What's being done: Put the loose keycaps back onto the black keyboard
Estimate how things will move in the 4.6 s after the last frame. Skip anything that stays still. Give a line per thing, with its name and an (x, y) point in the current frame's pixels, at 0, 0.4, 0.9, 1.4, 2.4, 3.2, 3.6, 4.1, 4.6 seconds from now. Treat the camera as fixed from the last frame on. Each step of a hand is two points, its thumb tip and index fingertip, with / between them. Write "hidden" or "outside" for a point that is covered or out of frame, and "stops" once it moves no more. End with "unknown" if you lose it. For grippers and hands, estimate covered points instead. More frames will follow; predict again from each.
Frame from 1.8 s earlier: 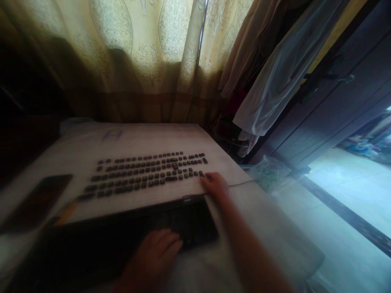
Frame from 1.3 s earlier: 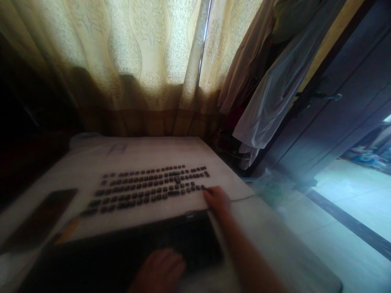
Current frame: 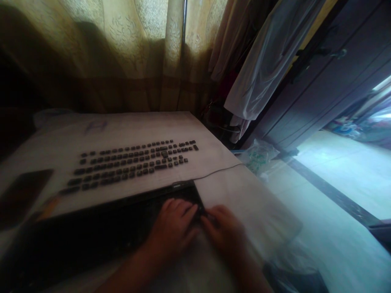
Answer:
left hand: (198, 228)/(198, 209) (201, 227)/(199, 208) (195, 222)/(201, 207) (195, 223)/(201, 207) (193, 220)/(200, 207) stops

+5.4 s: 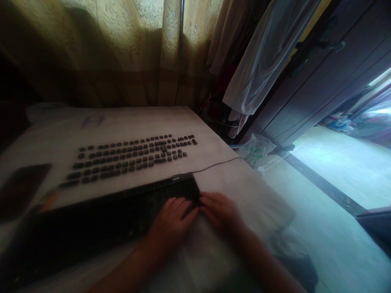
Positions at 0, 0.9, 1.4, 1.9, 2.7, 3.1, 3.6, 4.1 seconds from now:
left hand: (189, 217)/(198, 209) (187, 218)/(196, 209) (187, 219)/(197, 210) (186, 219)/(197, 210) (187, 221)/(197, 212) (187, 221)/(196, 213) (196, 220)/(200, 206) (197, 221)/(201, 207)

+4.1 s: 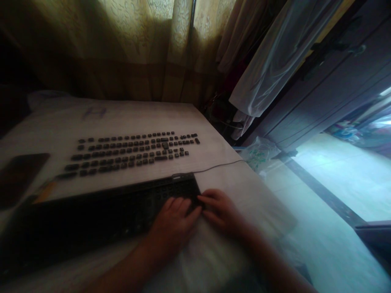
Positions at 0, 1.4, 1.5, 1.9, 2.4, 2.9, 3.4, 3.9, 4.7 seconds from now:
black keyboard: (111, 219) (127, 212) (126, 212) (147, 209) (153, 206) (157, 205) stops
wide black keycap: (67, 175) (67, 175) (67, 175) (67, 175) (67, 175) (67, 175) (69, 177) (82, 194) (80, 231)
left hand: (196, 223)/(200, 208) (30, 238)/(38, 216) (27, 237)/(35, 217) (60, 234)/(68, 212) (53, 219)/(72, 205) (58, 184)/(54, 174) (67, 181)/(64, 170) (63, 200)/(71, 195) (62, 240)/(72, 231)
right hand: (205, 211)/(197, 198) (198, 190)/(197, 179) (199, 187)/(197, 177) (215, 179)/(212, 174) (221, 177)/(219, 173) (220, 179)/(217, 175) (221, 179)/(220, 176) (224, 182)/(227, 171) (72, 238)/(81, 231)

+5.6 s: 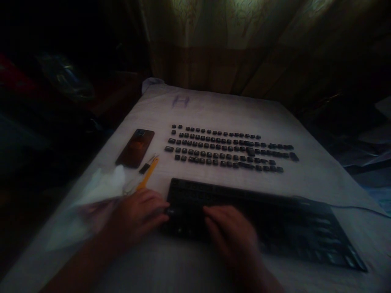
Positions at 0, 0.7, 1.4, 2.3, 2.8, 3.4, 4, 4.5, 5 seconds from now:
wide black keycap: (170, 212) (176, 217) (175, 218) (176, 219) (173, 218) (171, 217) (170, 218) stops
left hand: (165, 214)/(167, 207) (166, 215)/(172, 212) (168, 218)/(170, 217) (168, 219)/(171, 218) (166, 218)/(171, 217) (165, 219)/(170, 218) (163, 220)/(166, 218) stops
right hand: (211, 218)/(203, 211) (190, 227)/(181, 218) (188, 228)/(180, 218) (186, 224)/(180, 218) (183, 219)/(177, 220) (181, 219)/(174, 218) (181, 219)/(174, 221) (188, 226)/(176, 221) (185, 227)/(175, 223)

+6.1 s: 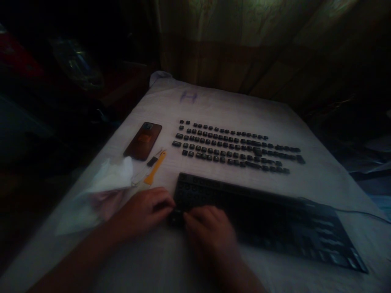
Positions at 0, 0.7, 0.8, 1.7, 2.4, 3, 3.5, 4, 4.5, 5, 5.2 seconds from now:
black keyboard: (258, 220) (258, 220) (258, 220) (258, 220) (251, 216) (254, 215) stops
small black keycap: (185, 153) (185, 153) (185, 153) (185, 153) (185, 153) (185, 153) (183, 152) (183, 148) (185, 183) (205, 201) (206, 212)
left hand: (169, 209)/(171, 211) (169, 209)/(170, 211) (169, 208)/(173, 209) (170, 194)/(172, 195) (174, 189)/(169, 197) (173, 161)/(170, 165) (180, 153)/(183, 153) (183, 151)/(183, 150) (187, 188)/(185, 182) (193, 207)/(205, 186) (196, 211)/(210, 191)
right hand: (191, 220)/(182, 217) (193, 220)/(184, 218) (193, 220)/(184, 217) (207, 214)/(198, 207) (318, 203)/(325, 198) (313, 201)/(314, 195) (313, 202)/(311, 195) (313, 203)/(313, 196) (334, 208)/(325, 196) (217, 216)/(209, 205) (214, 218)/(207, 211)

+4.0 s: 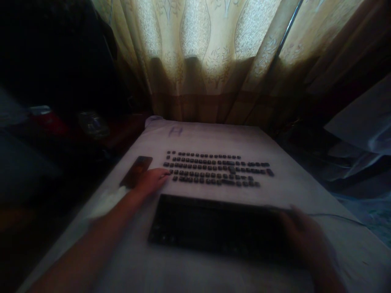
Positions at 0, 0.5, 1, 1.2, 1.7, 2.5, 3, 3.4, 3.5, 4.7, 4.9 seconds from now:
small black keycap: (168, 175) (166, 204) (179, 216) (179, 226) (181, 228) (181, 231) (170, 231) stops
left hand: (169, 177)/(169, 177) (168, 208)/(167, 203) (172, 224)/(177, 203) (174, 227)/(181, 207) (176, 231)/(182, 213) (162, 210)/(163, 204) (162, 227)/(165, 197) (165, 231)/(168, 199) stops
right hand: (282, 212)/(287, 207) (282, 212)/(281, 203) (189, 229)/(184, 221) (187, 231)/(182, 226) (187, 232)/(183, 230) (187, 234)/(182, 230) (177, 233)/(171, 230) stops

